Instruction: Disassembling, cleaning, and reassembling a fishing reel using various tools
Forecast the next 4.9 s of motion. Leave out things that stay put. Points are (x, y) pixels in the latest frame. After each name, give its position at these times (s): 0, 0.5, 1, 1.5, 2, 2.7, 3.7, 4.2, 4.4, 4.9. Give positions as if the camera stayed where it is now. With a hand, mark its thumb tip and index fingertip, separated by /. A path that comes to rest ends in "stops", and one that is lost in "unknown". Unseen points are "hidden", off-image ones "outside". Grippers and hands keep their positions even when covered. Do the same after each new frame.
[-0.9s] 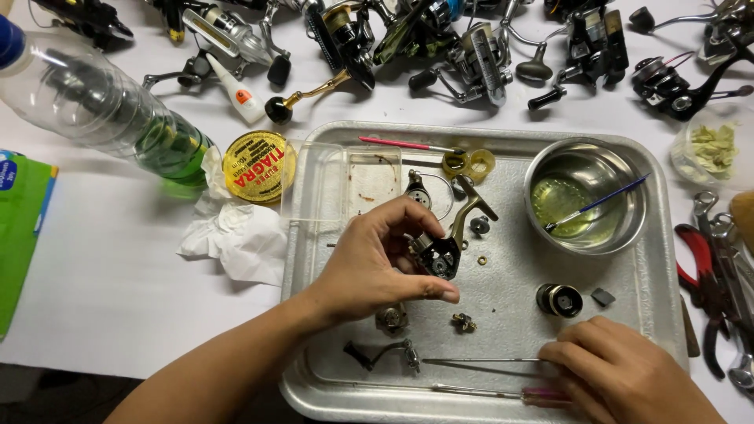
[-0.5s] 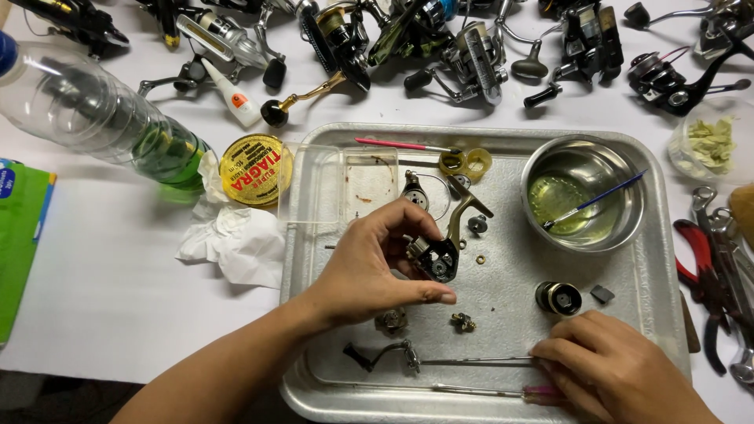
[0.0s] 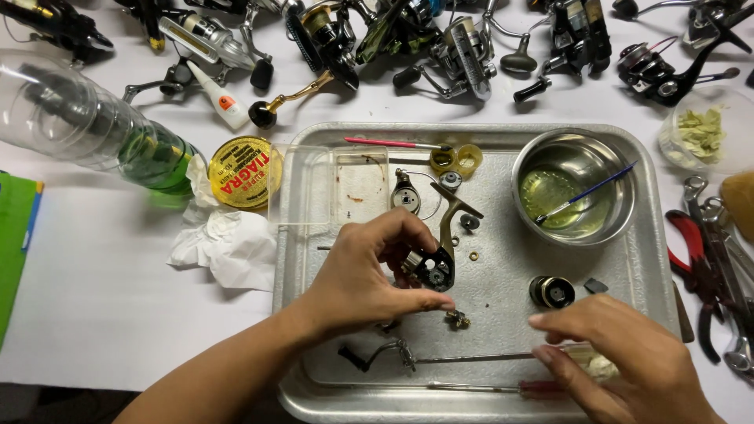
open black and gold reel body: (434, 266) (456, 283) (460, 259) (443, 240) (443, 241) (419, 205) (427, 216) (436, 227) (438, 230) (438, 236)
left hand: (452, 308)/(430, 256) (452, 308)/(447, 271) (450, 284)/(445, 250) (433, 259)/(426, 222) (431, 262)/(425, 223) (416, 230)/(387, 189) (419, 238)/(398, 192) (428, 247)/(411, 204) (431, 252)/(413, 207) (426, 254)/(419, 216)
right hand: (539, 354)/(535, 321) (462, 320)/(462, 237) (475, 308)/(489, 243) (587, 252)/(622, 223) (579, 252)/(611, 230) (622, 223)/(645, 214) (736, 235)/(690, 202) (730, 234)/(682, 202) (727, 234)/(680, 202) (720, 234)/(674, 208)

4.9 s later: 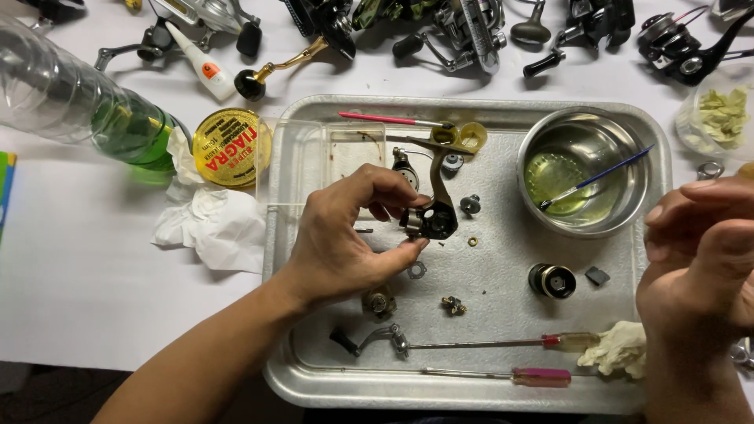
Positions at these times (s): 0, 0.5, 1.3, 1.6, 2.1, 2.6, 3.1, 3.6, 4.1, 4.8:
open black and gold reel body: (436, 219) (437, 221) (440, 222) (434, 207) (414, 186) (353, 151) (366, 165) (376, 174) (387, 180) (403, 193)
gold reel side cover with black interior: (378, 303) (378, 303) (378, 303) (378, 303) (378, 303) (378, 303) (378, 303) (373, 296) (474, 301) (511, 298)
left hand: (422, 238)/(416, 197) (425, 241)/(419, 202) (428, 243)/(420, 200) (430, 233)/(411, 184) (413, 213)/(373, 162) (358, 183)/(293, 145) (369, 194)/(309, 153) (379, 202)/(327, 160) (389, 209)/(339, 167) (400, 218)/(369, 185)
right hand: (745, 224)/(692, 194) (745, 231)/(693, 196) (747, 235)/(696, 198) outside/(709, 198) outside (694, 255)/(695, 272) (368, 324)/(346, 302) (366, 316)/(365, 304) (491, 300)/(466, 285) (529, 291)/(506, 276)

